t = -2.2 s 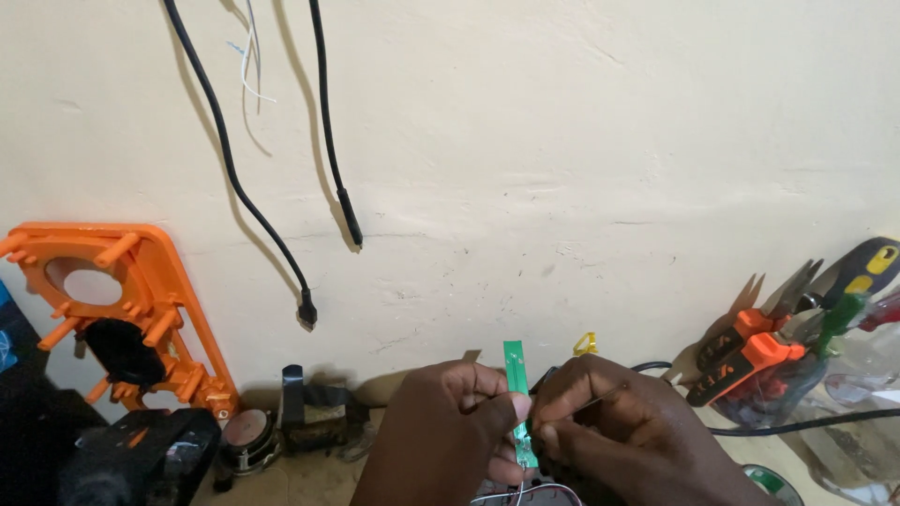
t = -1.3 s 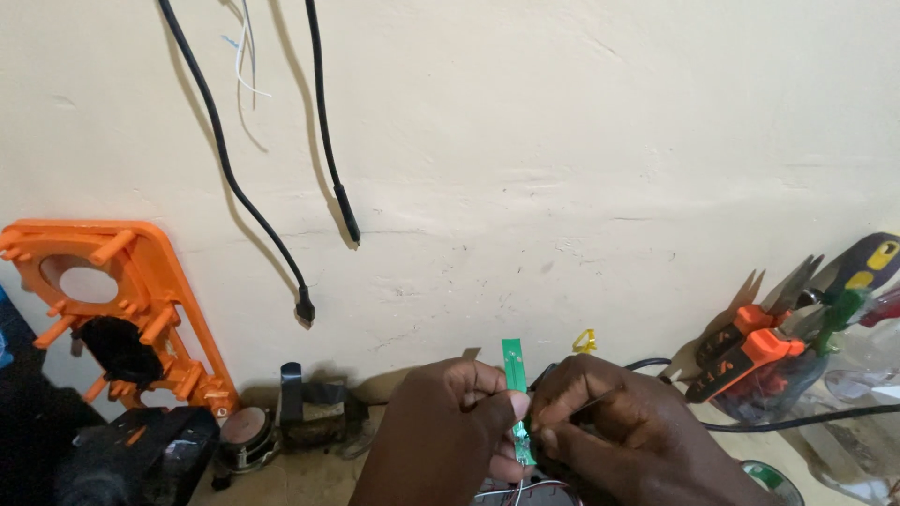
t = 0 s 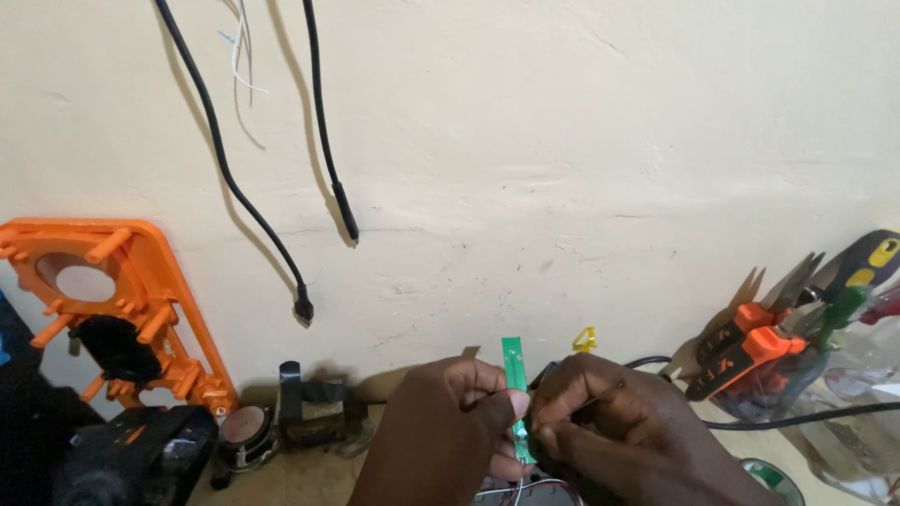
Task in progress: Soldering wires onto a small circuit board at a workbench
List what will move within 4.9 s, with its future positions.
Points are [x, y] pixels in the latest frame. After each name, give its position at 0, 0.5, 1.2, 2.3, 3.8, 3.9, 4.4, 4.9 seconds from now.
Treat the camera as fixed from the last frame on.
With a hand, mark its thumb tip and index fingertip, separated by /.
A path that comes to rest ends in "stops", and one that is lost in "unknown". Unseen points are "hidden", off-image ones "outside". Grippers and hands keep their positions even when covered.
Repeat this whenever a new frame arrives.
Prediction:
thin metal needle: hidden hidden hidden hidden hidden hidden [601, 379] [610, 355]
left hand: [520, 397]/[518, 413] [520, 395]/[517, 415] [519, 399]/[516, 413] [521, 400]/[516, 415] [522, 398]/[519, 414] [522, 398]/[520, 414] [528, 397]/[521, 414] [539, 404]/[538, 395]
right hand: [541, 432]/[551, 442] [541, 427]/[545, 436] [540, 429]/[546, 438] [541, 431]/[549, 441] [544, 431]/[550, 440] [542, 427]/[549, 437] [563, 399]/[564, 403] [581, 361]/[580, 366]

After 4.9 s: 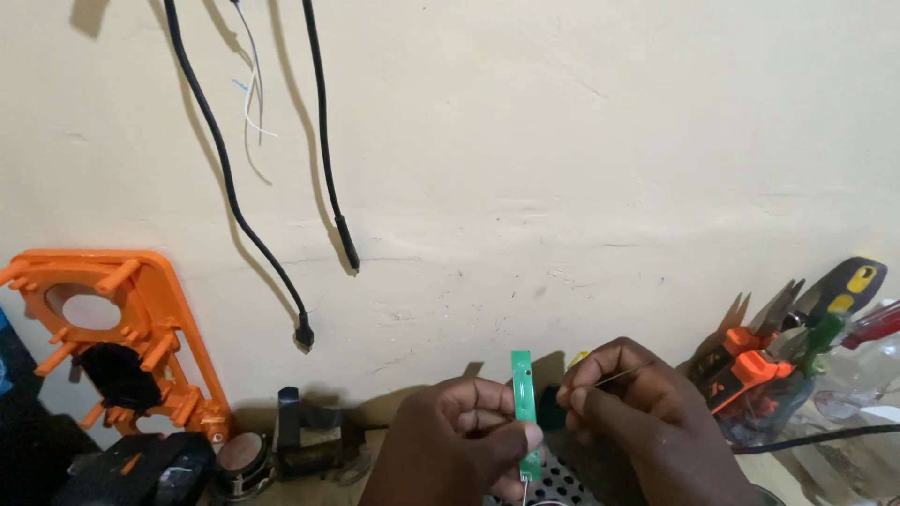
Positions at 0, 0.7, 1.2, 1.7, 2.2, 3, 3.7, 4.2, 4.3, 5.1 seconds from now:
thin metal needle: [605, 381] hidden hidden [818, 215] [600, 414] [597, 432] stops

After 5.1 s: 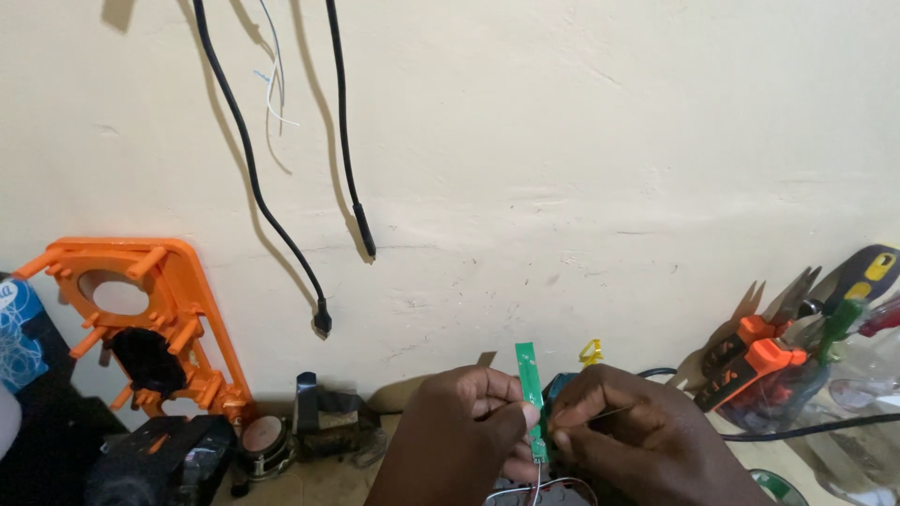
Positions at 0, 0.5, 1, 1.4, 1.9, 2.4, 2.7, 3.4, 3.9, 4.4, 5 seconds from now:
narrow green circuit board with leads: [532, 402] [531, 402] [530, 404] [534, 403] [532, 402] [533, 404] [545, 410] [572, 443] [581, 492] [587, 477] [565, 461]
thin metal needle: [599, 416] [599, 418] [598, 421] [600, 420] [600, 420] [608, 405] [624, 382] hidden hidden hidden hidden
left hand: [532, 408]/[529, 417] [533, 405]/[529, 415] [533, 407]/[527, 416] [533, 407]/[531, 419] [532, 407]/[529, 415] [533, 409]/[531, 418] [541, 422]/[544, 426] [546, 451]/[586, 438] [544, 436]/[568, 438] [561, 486]/[560, 473] [519, 451]/[533, 454]
right hand: [558, 436]/[563, 443] [557, 440]/[566, 443] [557, 441]/[565, 449] [559, 439]/[567, 447] [556, 440]/[569, 449] [564, 425]/[572, 430] [588, 395]/[596, 397] [605, 372]/[582, 377] [596, 407]/[578, 404] [585, 486]/[585, 480] [573, 468]/[591, 458]

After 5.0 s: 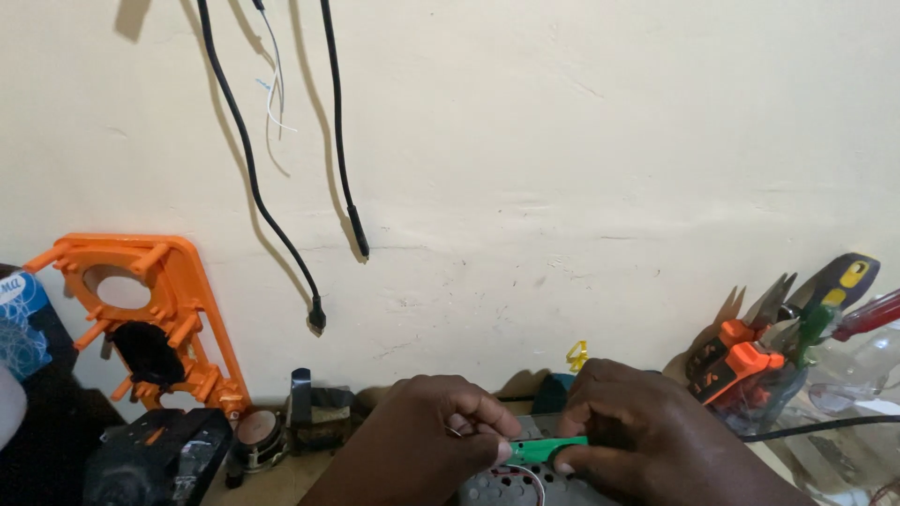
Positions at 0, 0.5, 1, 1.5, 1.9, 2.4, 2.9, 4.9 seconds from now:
thin metal needle: hidden hidden hidden [595, 346] [614, 335] hidden hidden hidden
left hand: [499, 439]/[513, 443] [497, 437]/[510, 444] [497, 436]/[510, 445] [496, 430]/[513, 439] [497, 433]/[516, 442] [516, 399]/[516, 418] [518, 389]/[505, 428] unknown
right hand: [551, 457]/[569, 447] [550, 459]/[570, 449] [579, 395]/[546, 398] [564, 381]/[542, 389] [594, 374]/[586, 358] outside [770, 402]/[761, 423] [237, 469]/[258, 466]

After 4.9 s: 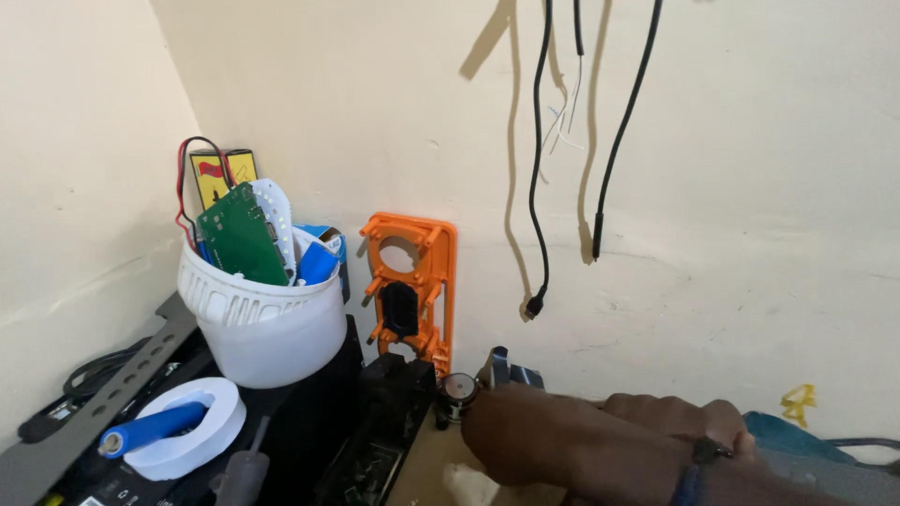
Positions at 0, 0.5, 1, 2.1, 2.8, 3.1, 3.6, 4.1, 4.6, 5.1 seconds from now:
short white wire: hidden hidden hidden [731, 370] [731, 375] [741, 379] [754, 389] [764, 394] [767, 398] [775, 413]
right hand: [484, 416]/[498, 419] [476, 412]/[498, 419] [586, 338]/[594, 349] [767, 403]/[755, 402] [767, 398]/[759, 405] [772, 398]/[767, 394] [784, 403]/[780, 407] [794, 399]/[786, 408] [793, 411]/[786, 417] [800, 419]/[791, 424]

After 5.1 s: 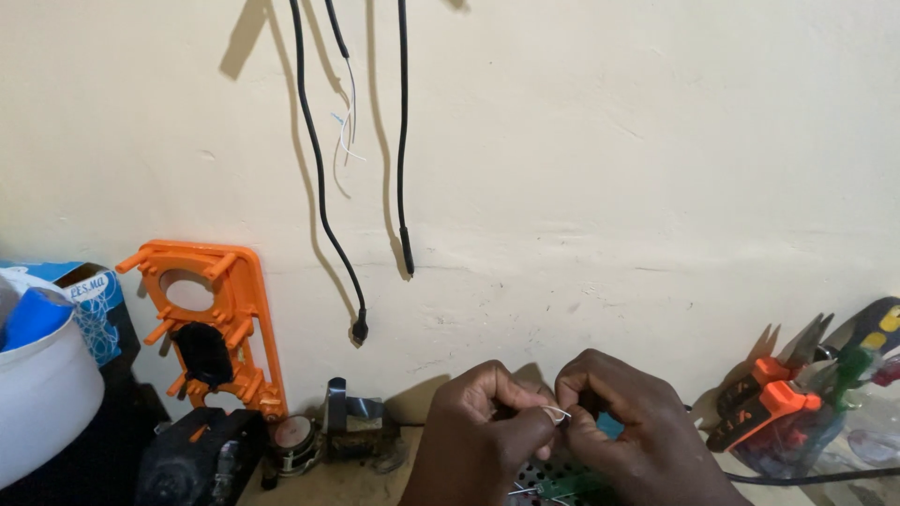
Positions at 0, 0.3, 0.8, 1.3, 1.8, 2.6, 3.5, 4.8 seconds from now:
short white wire: [554, 412] [553, 414] [546, 404] [543, 400] [532, 394] [554, 406] [526, 412] [543, 412]
left hand: [548, 418]/[538, 424] [555, 422]/[536, 426] [535, 402]/[533, 407] [538, 395]/[534, 397] [499, 344]/[544, 389] [555, 405]/[560, 412] [548, 420]/[551, 414] [548, 418]/[548, 409]
right hand: [580, 412]/[571, 419] [586, 418]/[575, 414] [584, 358]/[563, 368] [565, 398]/[560, 413] [576, 388]/[574, 398] [570, 401]/[571, 411] [565, 406]/[566, 415] [566, 403]/[563, 414]

